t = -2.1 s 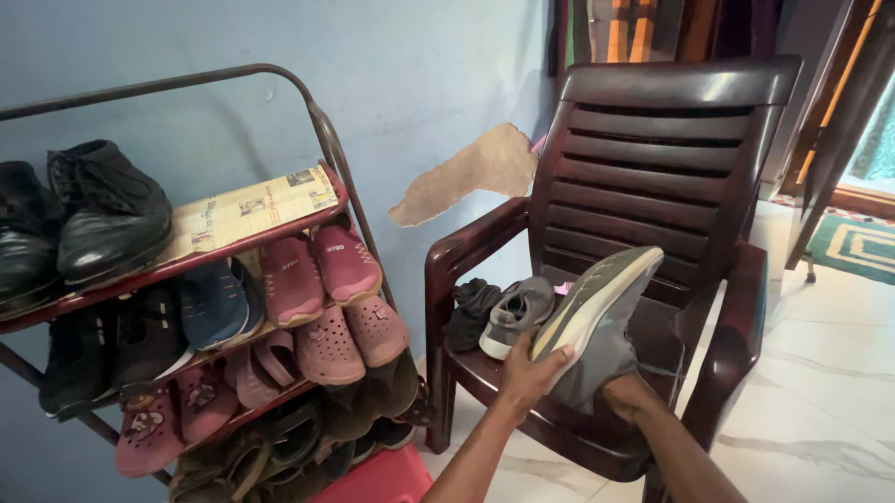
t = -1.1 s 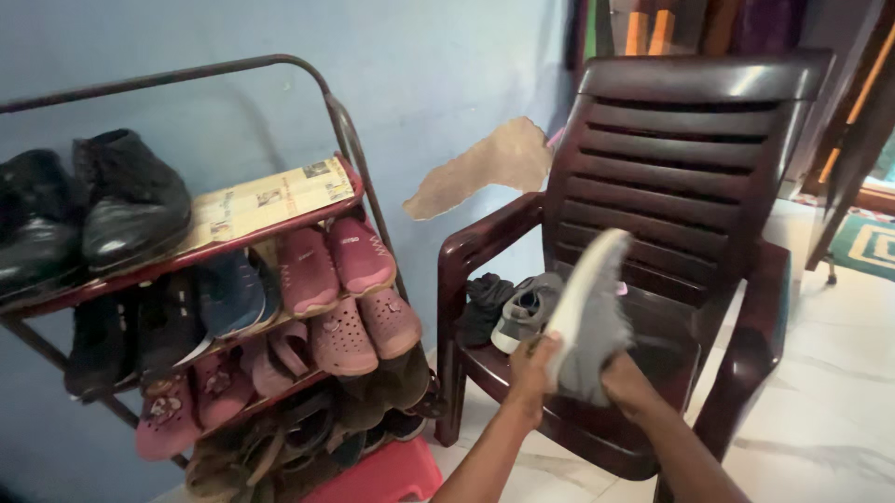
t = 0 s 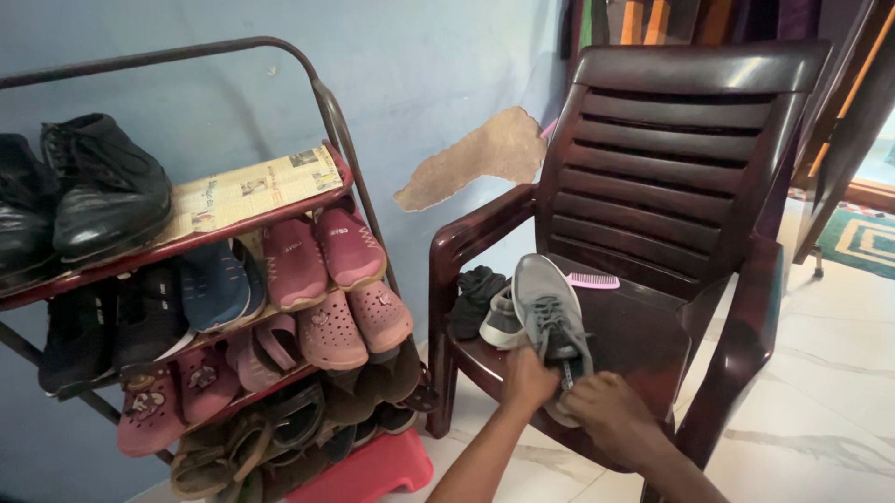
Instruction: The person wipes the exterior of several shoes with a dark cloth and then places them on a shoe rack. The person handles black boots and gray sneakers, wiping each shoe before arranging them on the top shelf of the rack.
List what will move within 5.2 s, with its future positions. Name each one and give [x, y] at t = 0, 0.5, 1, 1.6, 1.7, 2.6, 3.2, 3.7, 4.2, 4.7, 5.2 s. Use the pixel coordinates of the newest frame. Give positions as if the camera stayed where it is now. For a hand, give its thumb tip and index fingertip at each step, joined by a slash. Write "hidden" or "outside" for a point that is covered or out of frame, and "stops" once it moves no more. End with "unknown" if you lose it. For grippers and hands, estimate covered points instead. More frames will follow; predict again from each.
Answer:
gray sneaker with white sole: [554, 333] [562, 338] [552, 321] [583, 399] stops
left hand: [556, 367]/[540, 354] [555, 340]/[550, 334] [550, 336]/[542, 328] [575, 362]/[562, 359] [575, 360]/[566, 357] [555, 353]/[546, 350] [570, 363]/[568, 368] [555, 347]/[557, 349] [569, 350]/[569, 348] [594, 363]/[591, 362] [590, 350]/[584, 361]
right hand: [582, 419]/[567, 408] [587, 395]/[585, 392] [585, 374]/[586, 359] [595, 365]/[595, 358] [593, 359]/[594, 354] [587, 367]/[597, 355] [597, 379]/[620, 392] [622, 354]/[619, 359] [601, 360]/[597, 349] [586, 337]/[588, 331] [595, 344]/[596, 342]

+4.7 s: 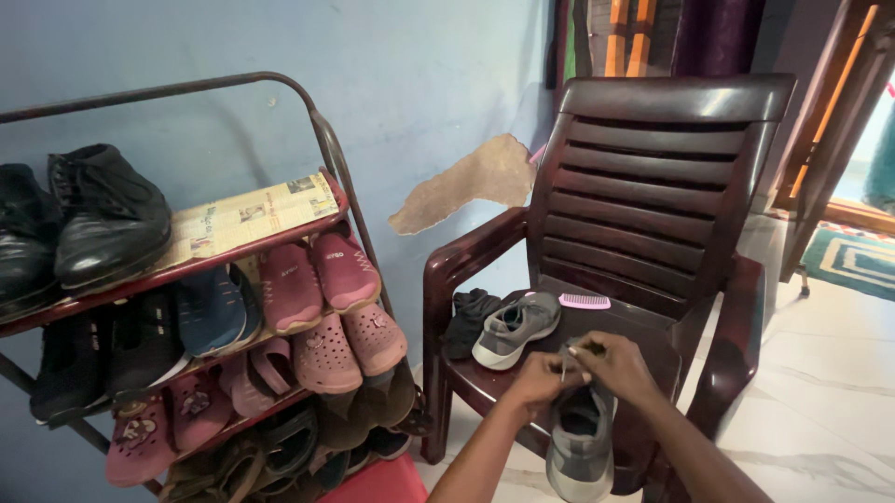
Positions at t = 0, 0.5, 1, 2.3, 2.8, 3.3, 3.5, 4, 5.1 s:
left hand: [586, 378]/[583, 377] [582, 366]/[576, 376] [569, 371]/[575, 369] [556, 366]/[548, 377] [538, 357]/[543, 361] [571, 366]/[546, 321] [572, 360]/[540, 338] [569, 368]/[556, 350] [573, 371]/[575, 364]
right hand: [578, 353]/[579, 347] [586, 360]/[587, 357] [588, 366]/[591, 373] [603, 365]/[610, 366] [601, 370]/[604, 369] [599, 368]/[601, 365] [596, 368]/[599, 365] [593, 363]/[600, 360] [583, 378]/[584, 367]

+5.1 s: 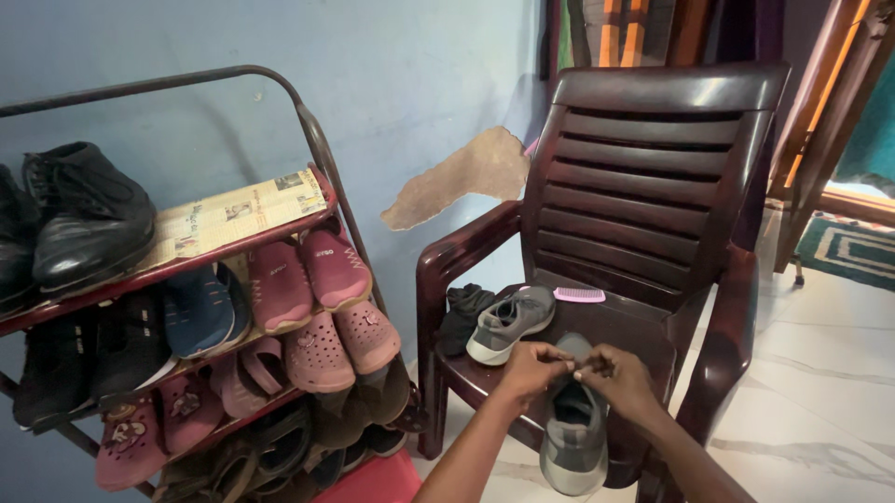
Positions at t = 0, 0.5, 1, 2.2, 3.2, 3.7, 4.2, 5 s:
left hand: [570, 367]/[572, 360] [570, 369]/[571, 360] [567, 364]/[568, 356] [572, 370]/[573, 361] [570, 376]/[564, 375] [569, 376]/[564, 372] [561, 380]/[551, 376] [550, 382]/[544, 373]
right hand: [580, 374]/[581, 363] [577, 368]/[573, 350] [582, 371]/[586, 356] [586, 367]/[584, 352] [580, 379]/[578, 365] [581, 372]/[578, 358] [603, 375]/[599, 359] [607, 396]/[603, 363]

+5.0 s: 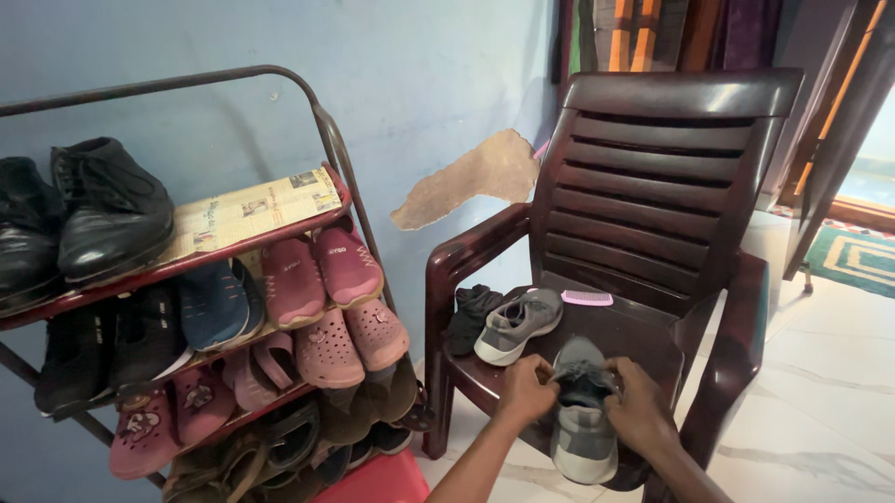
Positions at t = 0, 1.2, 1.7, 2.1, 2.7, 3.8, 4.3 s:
gray sneaker with white sole: [585, 408] [589, 384] [520, 287] [488, 277] [469, 290] [414, 267] [315, 239]
left hand: [555, 382]/[550, 374] [566, 388]/[529, 361] [508, 350]/[501, 317] [475, 339]/[450, 316] [412, 367]/[387, 346] [359, 325]/[272, 314] [288, 306]/[243, 264]
right hand: [612, 398]/[609, 365] [598, 349]/[601, 345] [541, 332]/[540, 330] [505, 340]/[507, 326] [488, 303]/[485, 307] [432, 341]/[454, 270] [359, 352]/[360, 288]

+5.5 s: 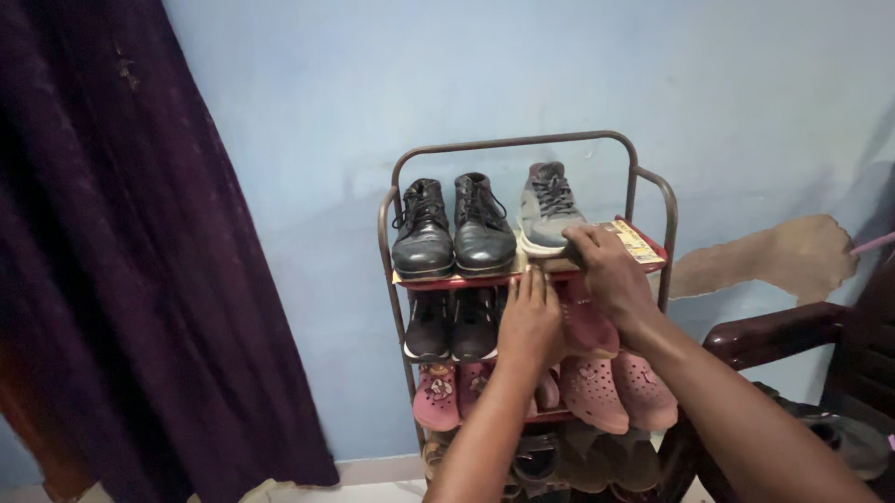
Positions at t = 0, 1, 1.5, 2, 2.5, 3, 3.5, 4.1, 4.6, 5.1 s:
gray sneaker with white sole: [843, 440] [843, 440] [843, 440] [843, 440] [843, 440] [843, 440] outside outside outside outside
left hand: [571, 329]/[543, 273] [548, 315]/[536, 295] [658, 344]/[650, 318] outside outside [813, 456]/[810, 406] outside [883, 496]/[808, 450] outside outside
right hand: [583, 263]/[568, 231] [635, 362]/[641, 315] [825, 405]/[849, 361] outside outside outside outside outside outside outside

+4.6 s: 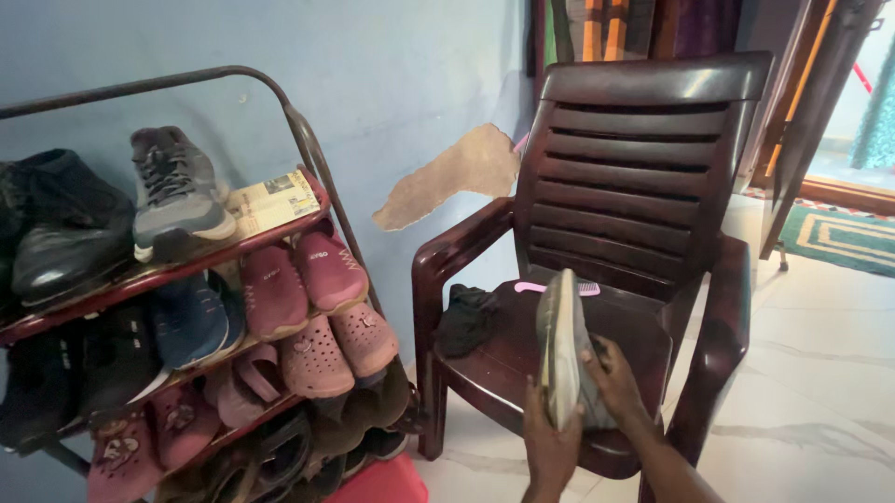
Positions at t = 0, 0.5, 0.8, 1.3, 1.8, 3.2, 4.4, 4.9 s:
gray sneaker with white sole: [568, 352] [544, 368] [539, 373] [540, 368] [573, 344] [541, 333] [547, 330] [548, 330]
left hand: [575, 408]/[535, 377] [509, 404]/[526, 394] [523, 421]/[542, 412] [536, 408]/[521, 396] [557, 382]/[549, 349] [570, 378]/[515, 346] [556, 372]/[527, 342] [559, 362]/[532, 340]
right hand: [587, 355]/[593, 343] [583, 370]/[576, 363] [569, 375]/[568, 349] [566, 401]/[555, 362] [590, 379]/[601, 342] [645, 343]/[644, 343] [585, 350]/[568, 330] [591, 295]/[588, 297]

